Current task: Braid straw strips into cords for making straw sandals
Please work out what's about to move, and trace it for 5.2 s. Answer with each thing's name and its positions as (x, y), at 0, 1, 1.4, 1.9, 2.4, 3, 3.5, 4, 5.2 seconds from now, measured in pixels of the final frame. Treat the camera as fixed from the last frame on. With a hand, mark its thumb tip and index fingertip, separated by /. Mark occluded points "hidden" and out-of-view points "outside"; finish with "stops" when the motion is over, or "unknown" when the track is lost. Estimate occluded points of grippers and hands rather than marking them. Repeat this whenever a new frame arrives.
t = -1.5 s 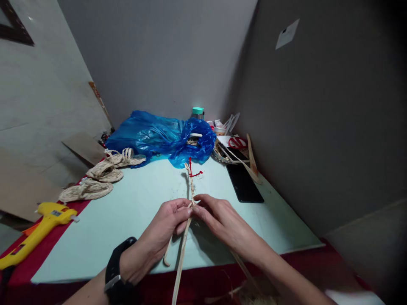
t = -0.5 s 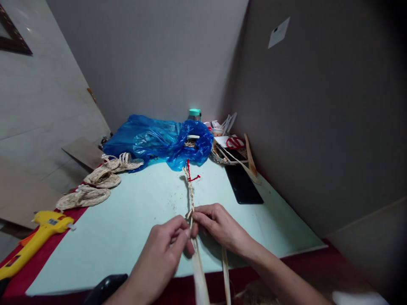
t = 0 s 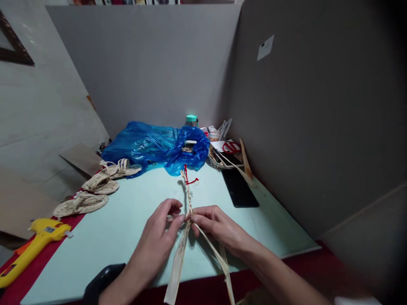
left hand: (188, 215)/(187, 218) (196, 219)/(198, 232) (194, 222)/(197, 226) (189, 225)/(189, 227) (199, 245)/(202, 249) (200, 219)/(202, 221) (194, 228)/(190, 233) (195, 223)/(194, 231) (200, 249)/(202, 257)
right hand: (191, 216)/(197, 235) (199, 244)/(188, 237) (192, 216)/(192, 226) (189, 221)/(193, 232) (191, 220)/(195, 232) (193, 219)/(192, 230) (199, 231)/(202, 241) unknown

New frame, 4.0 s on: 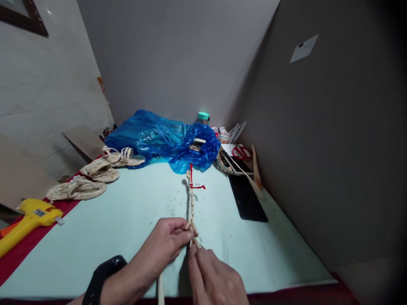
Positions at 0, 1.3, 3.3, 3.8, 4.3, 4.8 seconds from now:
braided straw cord: (191, 220) (195, 226) hidden hidden (191, 206) (188, 218)
left hand: (200, 232)/(196, 240) (205, 265)/(205, 274) unknown

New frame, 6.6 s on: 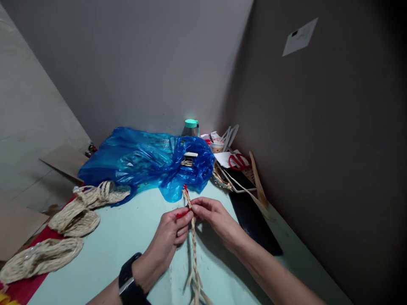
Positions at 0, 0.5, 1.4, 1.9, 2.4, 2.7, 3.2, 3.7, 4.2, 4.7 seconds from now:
braided straw cord: (194, 254) (193, 256) (195, 256) (193, 260) (177, 256) (176, 246) (170, 260) (170, 243) (181, 228) (183, 228)
red string: (188, 209) (188, 213) (192, 207) (191, 214) (192, 213) (194, 205) (194, 208) (198, 194) (197, 198) (193, 203)
left hand: (198, 212)/(196, 216) (197, 215)/(197, 223) (199, 217)/(198, 211) (194, 221)/(194, 219) (192, 216)/(192, 217) (193, 210)/(193, 209) (196, 220)/(195, 223) (183, 205)/(182, 210) (191, 192)/(190, 190) (195, 189)/(196, 190)
right hand: (192, 204)/(191, 209) (189, 206)/(196, 207) (194, 211)/(189, 211) (197, 217)/(193, 219) (201, 217)/(200, 220) (204, 208)/(202, 211) (202, 200)/(201, 202) (214, 198)/(211, 199) (206, 213)/(206, 214) (199, 223)/(200, 226)

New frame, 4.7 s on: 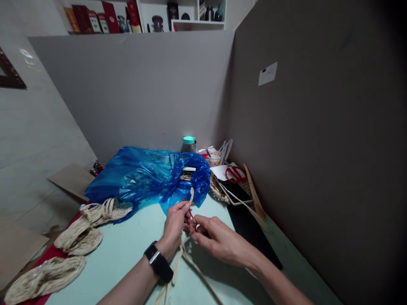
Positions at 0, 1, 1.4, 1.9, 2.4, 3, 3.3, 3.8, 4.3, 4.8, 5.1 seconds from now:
braided straw cord: (182, 242) (179, 243) (178, 243) (174, 238) (181, 241) (175, 236) (174, 241) (183, 242) (194, 245) (194, 242) (196, 245)
red string: (191, 217) (177, 218) (174, 205) (185, 204) (180, 221) (182, 210) (180, 209) (185, 210) (183, 221) stops
right hand: (196, 236)/(196, 239) (171, 209)/(168, 210) (160, 191)/(162, 192) (197, 205)/(193, 208) (183, 235)/(178, 234) (195, 235)/(192, 237) (194, 225)/(191, 229) (182, 217)/(185, 213) (188, 227)/(186, 222) (186, 224)/(185, 217) (189, 225)/(185, 217)

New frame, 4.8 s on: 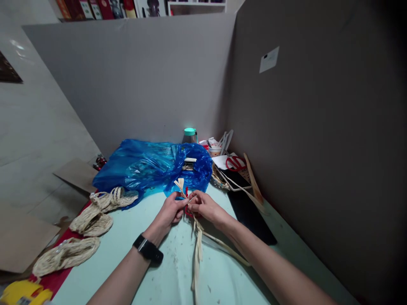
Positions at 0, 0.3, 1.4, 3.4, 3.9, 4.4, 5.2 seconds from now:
braided straw cord: (197, 223) (199, 226) (198, 232) (184, 211) (185, 212) (186, 214) (191, 233)
left hand: (191, 198)/(187, 198) (191, 204)/(187, 197) (180, 205)/(185, 208) (198, 232)/(198, 227) (197, 229)/(197, 228) (198, 235)/(196, 234) (189, 232)/(190, 241)

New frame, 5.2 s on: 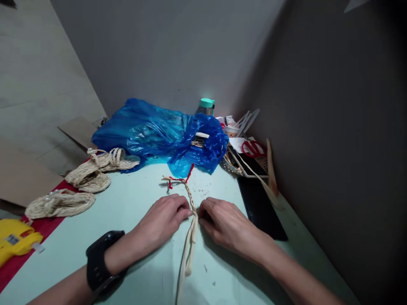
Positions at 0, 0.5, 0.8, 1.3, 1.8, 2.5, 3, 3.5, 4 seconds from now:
left hand: (192, 209)/(190, 218) (200, 225)/(193, 220) (194, 227)/(190, 227) (193, 223)/(188, 226) (193, 228)/(191, 243) (195, 211)/(193, 216) (201, 215)/(193, 223) (198, 216)/(197, 229) (205, 224)/(198, 226)
right hand: (202, 218)/(204, 222) (198, 218)/(199, 220) (193, 216)/(198, 233) (195, 214)/(198, 234) (198, 220)/(199, 233) (199, 220)/(192, 237) (209, 229)/(206, 237) (197, 264)/(193, 255) (193, 213)/(200, 230)

